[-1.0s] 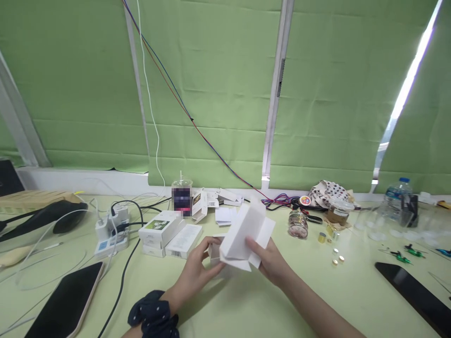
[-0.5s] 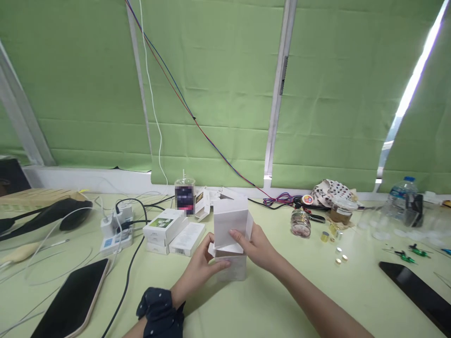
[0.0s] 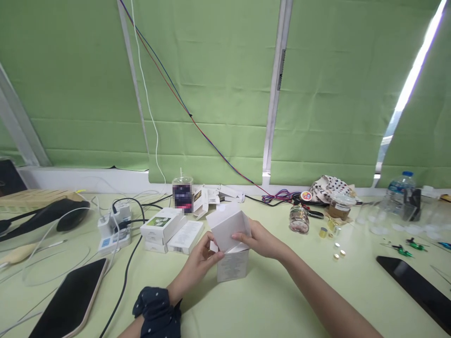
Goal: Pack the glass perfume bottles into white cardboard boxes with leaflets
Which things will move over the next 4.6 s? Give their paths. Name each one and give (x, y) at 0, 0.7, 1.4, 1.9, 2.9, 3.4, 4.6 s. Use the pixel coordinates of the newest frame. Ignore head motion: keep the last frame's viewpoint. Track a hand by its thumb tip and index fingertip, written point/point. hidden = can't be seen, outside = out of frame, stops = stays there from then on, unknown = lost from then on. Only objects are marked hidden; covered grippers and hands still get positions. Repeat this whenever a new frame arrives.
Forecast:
white cardboard box with printed text: (233, 264) (232, 262) (231, 263) (231, 264) (232, 262) (232, 258) (234, 254)
folded white cardboard insert: (229, 228) (222, 230) (222, 229) (225, 230) (231, 228) (232, 239) (233, 246)
left hand: (222, 250)/(222, 243) (221, 246)/(223, 232) (221, 247)/(223, 230) (222, 249)/(211, 225) (224, 247)/(216, 217) (224, 243)/(228, 236) (225, 249)/(227, 236)
right hand: (232, 234)/(230, 228) (242, 231)/(243, 229) (239, 235)/(236, 229) (244, 242)/(237, 231) (245, 239)/(246, 225) (242, 247)/(239, 239) (247, 256)/(239, 237)

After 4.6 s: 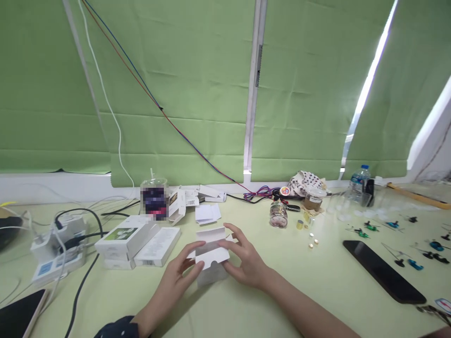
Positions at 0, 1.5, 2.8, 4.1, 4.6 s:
white cardboard box with printed text: (212, 263) (212, 259) (211, 261) (206, 253) (207, 254)
clear glass perfume bottle: (278, 219) (278, 219) (278, 217) (235, 282) (235, 282)
small gold spray pump: (311, 246) (312, 244) (286, 202) (252, 261) (243, 256)
left hand: (202, 258)/(206, 244) (199, 257)/(202, 241) (197, 257)/(201, 241) (192, 256)/(195, 242) (193, 255)/(196, 242)
right hand: (226, 263)/(218, 244) (312, 245)/(307, 243) (289, 203)/(284, 204) (252, 258)/(251, 256) (239, 254)/(243, 260)

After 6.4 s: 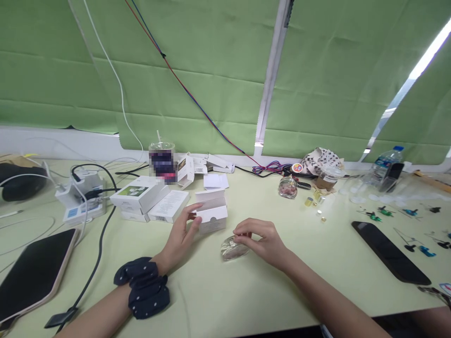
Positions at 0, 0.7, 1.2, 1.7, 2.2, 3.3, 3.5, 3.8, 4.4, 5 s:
clear glass perfume bottle: (234, 248) (233, 248) (233, 247) (234, 248) (234, 248) (234, 248) (234, 248) (234, 248) (233, 250) (232, 210)
gold perfume cap: (309, 202) (309, 202) (309, 202) (298, 199) (289, 197) (247, 223) (242, 227) (237, 231) (236, 241) (245, 198)
right hand: (236, 239)/(233, 238) (234, 239)/(232, 240) (233, 238)/(233, 234) (305, 193)/(304, 188) (289, 198)/(286, 194) (247, 225)/(247, 214) (242, 230)/(240, 220) (235, 235)/(230, 224) (234, 258)/(231, 231) (235, 217)/(246, 187)

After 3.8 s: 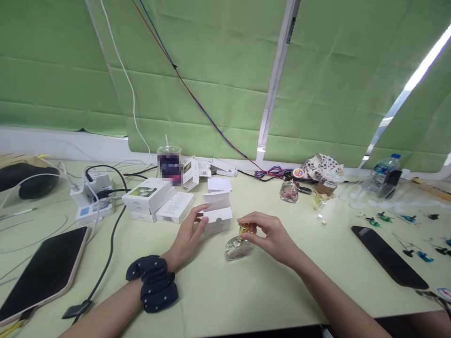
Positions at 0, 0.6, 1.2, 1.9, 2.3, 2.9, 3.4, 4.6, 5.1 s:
white cardboard box with printed text: (218, 217) (217, 219) (217, 220) (216, 225) stops
clear glass perfume bottle: (239, 248) (238, 249) (239, 210) (217, 210) (215, 212) (216, 214) hidden hidden hidden
gold perfume cap: (245, 229) (241, 240) (251, 199) (216, 205) (215, 212) (213, 213) hidden hidden hidden
left hand: (206, 217)/(209, 207) (205, 217)/(209, 207) (207, 219)/(209, 204) (207, 220)/(208, 204) (207, 220)/(209, 204) (208, 225)/(209, 205) (204, 221)/(210, 213) (205, 215)/(203, 208) (212, 229)/(210, 211)
right hand: (241, 234)/(237, 224) (239, 256)/(237, 230) (242, 217)/(253, 189) (217, 214)/(216, 196) (218, 213)/(213, 206) (220, 219)/(220, 203) (230, 205)/(225, 205) (222, 213)/(222, 212) (220, 224)/(222, 212)

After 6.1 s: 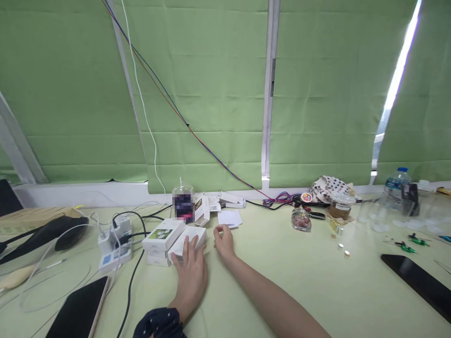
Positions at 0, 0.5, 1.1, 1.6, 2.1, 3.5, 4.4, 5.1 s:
white cardboard box with brown picture: (202, 209) (205, 211) (230, 261) (236, 267) (236, 267) (235, 263) (236, 258) (233, 262)
left hand: (196, 261)/(205, 247) (203, 260)/(207, 246) (229, 278)/(236, 257) (236, 292)/(242, 263) (236, 289)/(239, 259) (234, 285)/(229, 252) (236, 286)/(225, 242) (238, 278)/(235, 250)
right hand: (213, 229)/(213, 228) (210, 211)/(206, 218) (244, 283)/(244, 289) (251, 279)/(244, 277) (248, 288)/(245, 281) (246, 286)/(247, 285) (248, 283)/(250, 251) (248, 278)/(240, 273)

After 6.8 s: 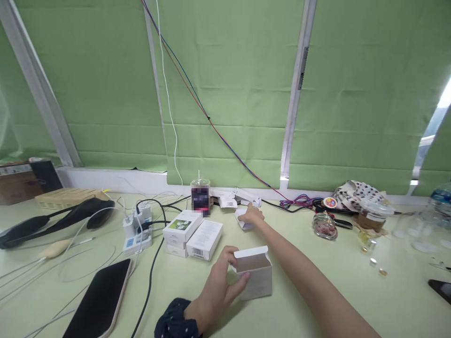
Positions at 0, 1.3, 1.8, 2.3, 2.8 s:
white cardboard box with brown picture: (254, 274) (253, 265) (255, 273) (254, 274) (257, 271)
folded white cardboard insert: (245, 218) (272, 237) (263, 239) (259, 241) (256, 256)
left hand: (242, 270)/(236, 270) (249, 268)/(241, 257) (246, 268)/(240, 269) (246, 268)/(244, 262) (246, 265)/(244, 245)
right hand: (240, 221)/(249, 208) (269, 239)/(275, 206) (254, 245)/(266, 210) (247, 257)/(254, 223) (262, 252)/(257, 244)

